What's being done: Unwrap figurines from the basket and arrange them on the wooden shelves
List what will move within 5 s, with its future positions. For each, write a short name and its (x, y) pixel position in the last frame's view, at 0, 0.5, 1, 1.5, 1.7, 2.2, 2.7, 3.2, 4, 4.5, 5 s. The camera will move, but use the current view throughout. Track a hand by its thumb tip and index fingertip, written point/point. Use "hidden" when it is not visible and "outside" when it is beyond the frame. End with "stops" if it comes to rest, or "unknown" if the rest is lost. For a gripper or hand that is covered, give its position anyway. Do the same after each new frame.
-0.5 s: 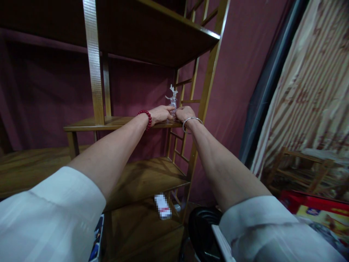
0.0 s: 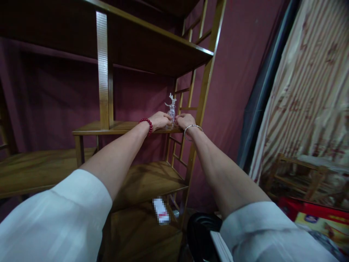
left hand: (172, 126)/(174, 122) (167, 128)/(173, 125) (167, 129)/(173, 128) (167, 129)/(175, 124) (167, 129)/(175, 124) (169, 129)/(175, 127) (165, 125)/(170, 126) (156, 133)/(159, 130) (162, 127)/(163, 128) stops

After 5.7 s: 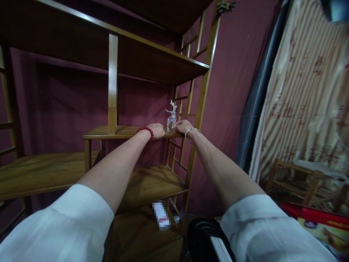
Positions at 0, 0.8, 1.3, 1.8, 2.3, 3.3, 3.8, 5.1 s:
left hand: (162, 132)/(163, 133) (162, 132)/(161, 133) (158, 152)/(164, 148) (125, 198)/(132, 194) outside outside outside unknown
right hand: (173, 129)/(173, 129) (179, 127)/(177, 128) (170, 135)/(167, 138) (135, 186)/(132, 186) outside outside outside outside

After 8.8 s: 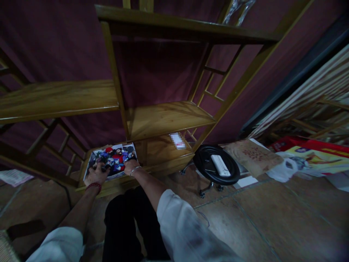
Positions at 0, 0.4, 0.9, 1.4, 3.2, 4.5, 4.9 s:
dark green action figure: (100, 162) (98, 163) (99, 163) hidden (118, 161) (123, 171) (125, 172)
right hand: (126, 170)/(125, 168) (127, 170)/(125, 168) (127, 170)/(125, 167) (126, 169)/(124, 167) (123, 157)/(122, 156) (132, 170)/(130, 160) (133, 175)/(129, 163)

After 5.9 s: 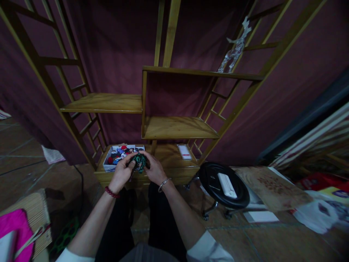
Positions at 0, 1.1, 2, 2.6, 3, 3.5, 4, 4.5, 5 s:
dark green action figure: (140, 162) (139, 158) (140, 156) (139, 152) (139, 150) (140, 150) (141, 153) (147, 150) (154, 143)
left hand: (137, 161)/(138, 153) (137, 160)/(136, 158) (136, 162)/(136, 158) (134, 158)/(133, 154) (134, 156)/(133, 152) (135, 156)/(134, 151) (136, 161)/(136, 155) (138, 162)/(140, 155) (150, 156)/(147, 145)
right hand: (144, 166)/(139, 152) (142, 163)/(142, 149) (142, 159)/(145, 147) (145, 157)/(146, 149) (147, 159)/(145, 153) (147, 163)/(146, 154) (149, 168)/(148, 158) (155, 167)/(153, 156) (163, 160)/(160, 151)

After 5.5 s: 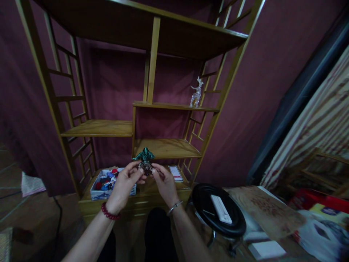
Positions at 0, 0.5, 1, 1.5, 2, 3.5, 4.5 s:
dark green action figure: (145, 159) (147, 168) (146, 171) (148, 171) (150, 171) (152, 165) (161, 153)
left hand: (144, 169)/(143, 162) (144, 176)/(143, 170) (143, 178)/(140, 171) (145, 177)/(142, 168) (148, 175)/(144, 166) (150, 170)/(149, 166) (158, 158)/(154, 157)
right hand: (154, 171)/(151, 165) (151, 176)/(149, 171) (150, 178)/(148, 170) (151, 178)/(149, 174) (153, 178)/(156, 166) (156, 174)/(155, 168) (165, 164)/(162, 158)

